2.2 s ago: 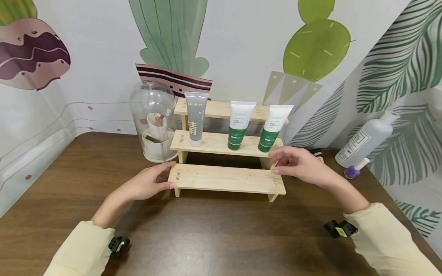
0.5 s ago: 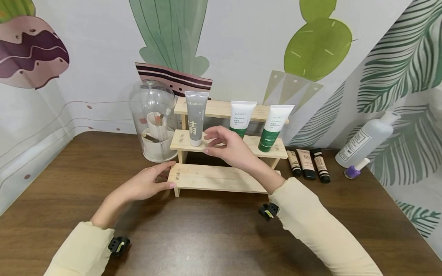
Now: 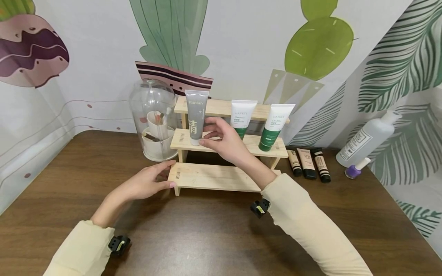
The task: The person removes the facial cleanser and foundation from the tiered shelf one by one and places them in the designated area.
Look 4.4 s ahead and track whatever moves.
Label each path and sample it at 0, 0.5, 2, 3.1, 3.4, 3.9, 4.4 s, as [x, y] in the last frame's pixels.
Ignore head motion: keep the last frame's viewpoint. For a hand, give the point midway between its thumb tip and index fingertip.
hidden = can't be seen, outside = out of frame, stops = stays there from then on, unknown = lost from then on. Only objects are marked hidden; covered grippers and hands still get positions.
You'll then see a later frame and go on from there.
gray facial cleanser tube: [197, 117] [196, 117] [203, 123] [226, 143] [234, 146] [250, 151] [274, 158]
right hand: [202, 131] [199, 122] [204, 130] [228, 147] [236, 150] [250, 155] [275, 162]

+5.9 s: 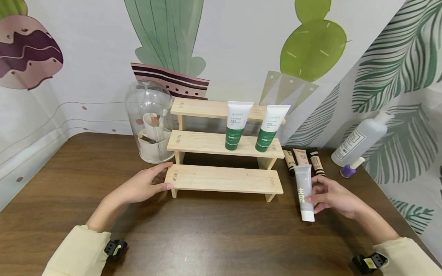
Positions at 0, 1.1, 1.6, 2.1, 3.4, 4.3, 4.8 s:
right hand: [309, 194] [304, 198] [305, 196] [307, 195] [296, 174] [262, 158] [245, 146]

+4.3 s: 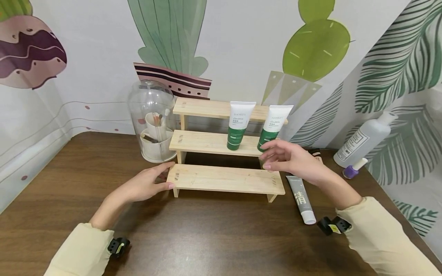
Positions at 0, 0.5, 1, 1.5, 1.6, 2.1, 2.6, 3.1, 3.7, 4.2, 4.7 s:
white and green cleanser tube: [238, 126] [238, 126] [238, 126] [238, 126] [238, 126] [239, 126] [240, 131] [245, 137] [249, 148] [257, 161] [268, 169]
right hand: [264, 158] [247, 146] [242, 138] [240, 134] [240, 134] [239, 133] [241, 139] [247, 145] [252, 156] [259, 169] [272, 175]

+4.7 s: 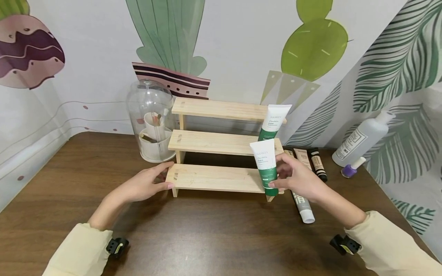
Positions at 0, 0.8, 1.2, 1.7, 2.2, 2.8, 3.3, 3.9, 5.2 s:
white and green cleanser tube: [267, 168] [293, 178] [311, 181] [319, 190] [319, 197] stops
right hand: [271, 175] [297, 184] [315, 187] [324, 196] [325, 202] [324, 202] [322, 202] [325, 202] [329, 198]

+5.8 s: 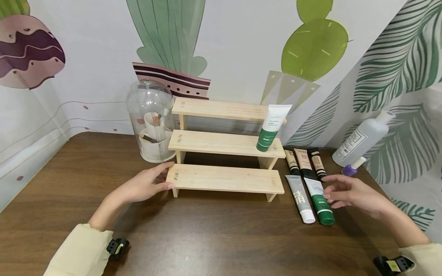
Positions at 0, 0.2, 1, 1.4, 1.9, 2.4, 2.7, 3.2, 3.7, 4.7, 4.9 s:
white and green cleanser tube: [271, 128] [271, 128] [271, 128] [271, 128] [271, 128] [271, 128] [271, 128] [271, 128] [273, 130] [284, 135] [286, 138]
right hand: [326, 188] [321, 185] [296, 168] [290, 154] [282, 141] [274, 137] [272, 134] [272, 134] [273, 136] [285, 141] [288, 143]

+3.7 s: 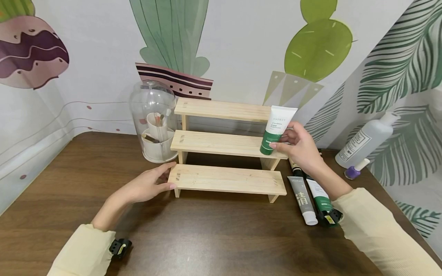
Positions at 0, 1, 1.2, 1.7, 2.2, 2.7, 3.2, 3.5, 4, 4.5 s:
white and green cleanser tube: [276, 131] [286, 136] [288, 139] [298, 150] [315, 165] [335, 186] [348, 202] [347, 208] [342, 206] [342, 205]
right hand: [275, 137] [288, 142] [291, 144] [302, 154] [320, 168] [340, 187] [354, 204] [352, 208] [348, 206] [347, 204]

